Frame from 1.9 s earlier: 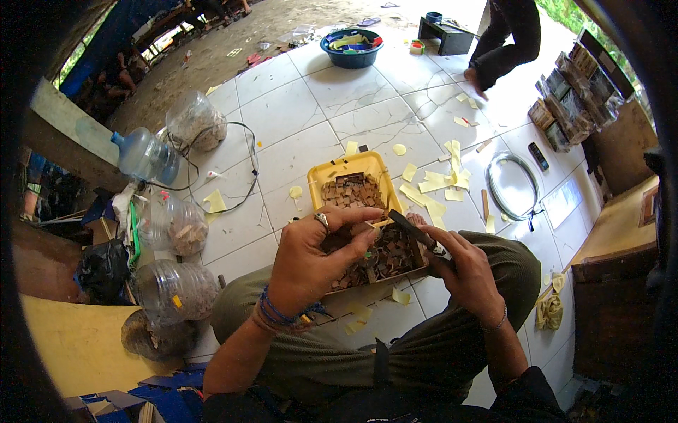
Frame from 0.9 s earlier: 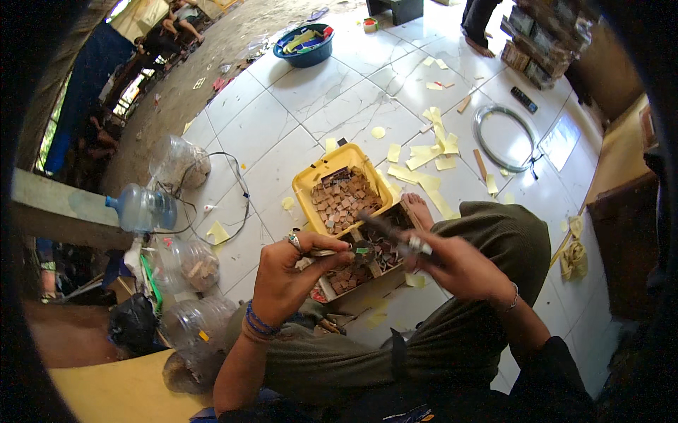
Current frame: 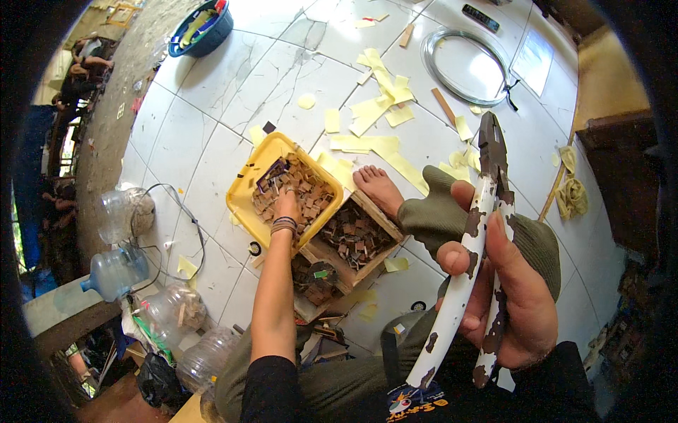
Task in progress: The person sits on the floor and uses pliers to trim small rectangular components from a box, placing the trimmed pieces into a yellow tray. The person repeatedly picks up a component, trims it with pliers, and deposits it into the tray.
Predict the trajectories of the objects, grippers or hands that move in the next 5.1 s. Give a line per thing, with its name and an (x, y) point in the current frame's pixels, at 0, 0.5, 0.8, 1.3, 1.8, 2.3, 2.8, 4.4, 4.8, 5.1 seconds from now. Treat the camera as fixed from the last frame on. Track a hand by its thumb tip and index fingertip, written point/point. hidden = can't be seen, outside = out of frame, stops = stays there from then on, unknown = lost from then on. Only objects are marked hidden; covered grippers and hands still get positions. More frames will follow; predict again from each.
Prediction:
pliers with chipped white handles: (483, 235) (440, 256) (403, 242) (344, 283) (353, 290) (361, 286) (358, 288) (358, 281) stops
small brown rectangular piece: hidden (265, 207) (225, 254) (251, 328) (266, 351) (270, 354) (273, 345) (265, 351) stops
left hand: (298, 203)/(289, 193) (272, 218)/(263, 197) (236, 260)/(230, 238) (253, 342)/(239, 307) (274, 369)/(260, 328) (273, 370)/(263, 333) (276, 361)/(272, 323) (285, 354)/(273, 334) (278, 349)/(270, 333) (276, 349)/(268, 332)
right hand: (499, 204)/(451, 192) (450, 223)/(405, 207) (392, 244)/(372, 224) (373, 289)/(324, 274) (389, 289)/(325, 284) (389, 292)/(335, 284) (376, 307)/(340, 284) (392, 289)/(345, 274) (386, 292)/(343, 273) (395, 287)/(346, 270)

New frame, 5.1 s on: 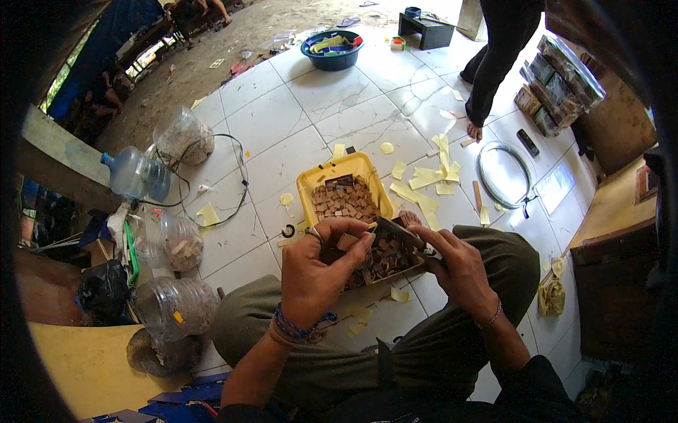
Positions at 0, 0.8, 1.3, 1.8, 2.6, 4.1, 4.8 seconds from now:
pliers with chipped white handles: (413, 243) (416, 292) (478, 225) (489, 230) (479, 229) (414, 243) (414, 246)
left hand: (367, 239)/(365, 228) (364, 264)/(350, 231) (372, 264)/(376, 252) (344, 222)/(345, 209) (338, 214)/(337, 202) (383, 245)/(380, 216) (383, 245)/(380, 219)
right hand: (430, 264)/(414, 227) (416, 304)/(403, 298) (487, 206)/(466, 198) (505, 205)/(473, 201) (493, 208)/(467, 206) (426, 259)/(414, 225) (425, 263)/(413, 228)

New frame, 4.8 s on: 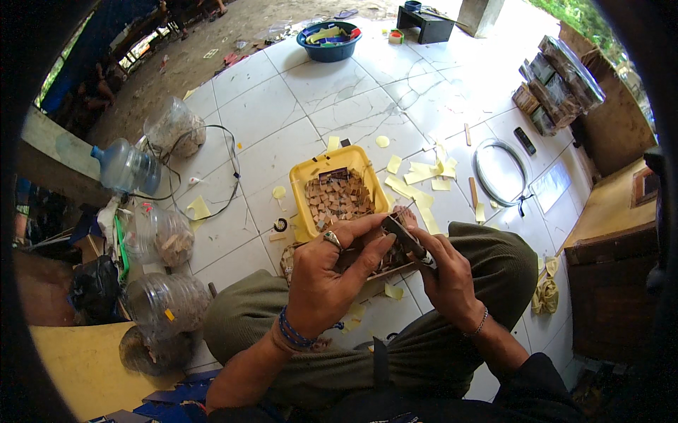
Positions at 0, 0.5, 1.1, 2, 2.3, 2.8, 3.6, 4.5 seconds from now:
pliers with chipped white handles: (413, 245) (414, 244) (420, 262) (422, 244) (415, 246) (408, 253) (471, 227) (466, 234)
small brown rectangular piece: (373, 236) (373, 235) (371, 248) (358, 242) (353, 245) (346, 236) hidden hidden
left hand: (384, 246)/(380, 218) (385, 246)/(382, 218) (372, 261)/(377, 236) (370, 254)/(374, 217) (373, 245)/(373, 225) (364, 238)/(359, 230) (377, 235)/(374, 229) (339, 180)/(339, 178)
right hand: (423, 262)/(413, 227) (423, 260)/(415, 228) (417, 285)/(409, 260) (427, 263)/(417, 228) (429, 266)/(415, 229) (414, 283)/(405, 260) (477, 216)/(453, 209) (475, 215)/(448, 212)

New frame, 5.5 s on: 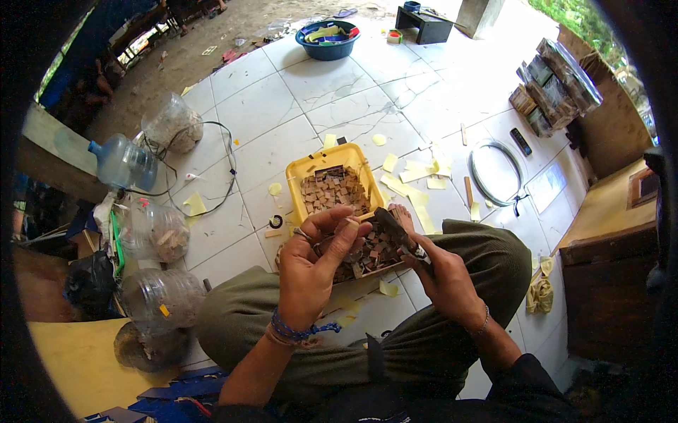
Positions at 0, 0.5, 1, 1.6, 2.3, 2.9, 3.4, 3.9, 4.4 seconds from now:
pliers with chipped white handles: (409, 242) (405, 247) (408, 248) (414, 249) (415, 271) (417, 252) (414, 258) (416, 260) (418, 274)
small brown rectangular piece: (347, 226) (360, 237) (368, 236) (373, 236) (380, 245) (376, 245) (374, 242) (376, 247) (376, 269)
left hand: (350, 228)/(347, 208) (367, 245)/(362, 218) (371, 243)/(372, 220) (376, 248)/(377, 218) (375, 257)/(385, 229) (370, 260)/(375, 232) (369, 258)/(373, 229) (367, 260)/(375, 237) (368, 278)/(380, 261)
right hand: (410, 265)/(404, 233) (417, 268)/(403, 228) (421, 268)/(409, 231) (425, 268)/(412, 228) (410, 291)/(402, 265) (412, 272)/(407, 240) (411, 276)/(402, 241) (413, 279)/(405, 246) (419, 296)/(409, 271)

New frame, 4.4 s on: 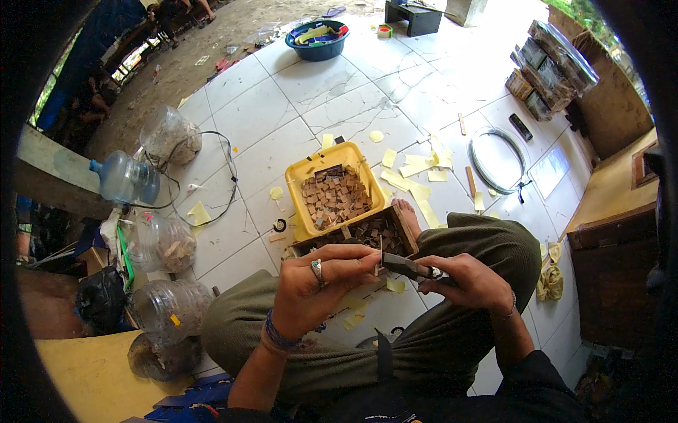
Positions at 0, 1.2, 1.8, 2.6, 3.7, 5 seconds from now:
pliers with chipped white handles: (420, 270) (415, 245) (415, 243) (405, 274) (489, 230) (409, 242)
small brown rectangular piece: (373, 269) (349, 251) (349, 250) (338, 258) hidden hidden
left hand: (366, 278)/(376, 261) (361, 256)/(362, 239) (365, 253)/(362, 234) (351, 266)/(347, 245) (337, 200)/(327, 200) (342, 238)/(330, 201)
right hand: (422, 293)/(410, 267) (429, 260)/(409, 226) (433, 259)/(410, 226) (409, 297)/(399, 278) (504, 211)/(475, 211) (404, 264)/(406, 218)

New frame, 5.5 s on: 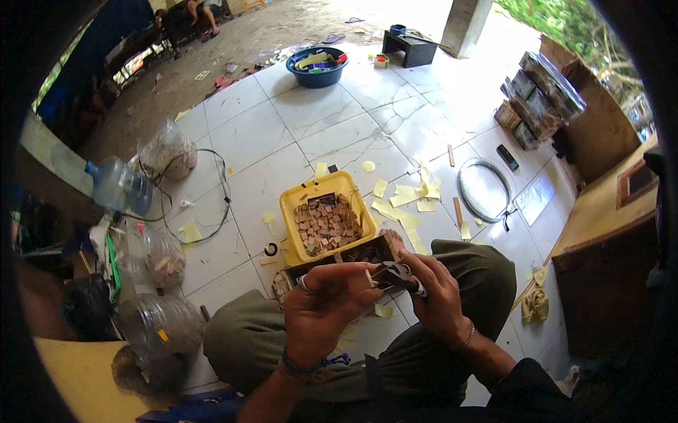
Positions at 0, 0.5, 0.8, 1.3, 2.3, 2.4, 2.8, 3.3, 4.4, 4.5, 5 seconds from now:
pliers with chipped white handles: (406, 281) (417, 284) (422, 287) (433, 291) (430, 281) (430, 277) (419, 277) (411, 277) (459, 241) (466, 241) (458, 256)
small brown rectangular piece: (361, 281) (372, 294) (378, 296) (385, 295) (380, 293) (381, 294) (363, 283) (348, 286) (337, 280) (359, 274) hidden
left hand: (370, 299)/(357, 266) (386, 312)/(371, 281) (393, 312)/(378, 282) (390, 312)/(387, 282) (386, 311)/(385, 280) (387, 311)/(385, 280) (376, 294)/(376, 262) (369, 286)/(363, 260) (355, 281)/(352, 262) (373, 278)/(371, 261) (342, 229)/(338, 226)
right hand: (413, 284)/(402, 250) (415, 286)/(410, 253) (413, 285)/(411, 254) (418, 302)/(411, 273) (423, 296)/(411, 263) (424, 294)/(413, 260) (425, 286)/(411, 255) (423, 287)/(405, 255) (455, 247)/(437, 237) (467, 238)/(444, 231) (467, 238)/(438, 239)

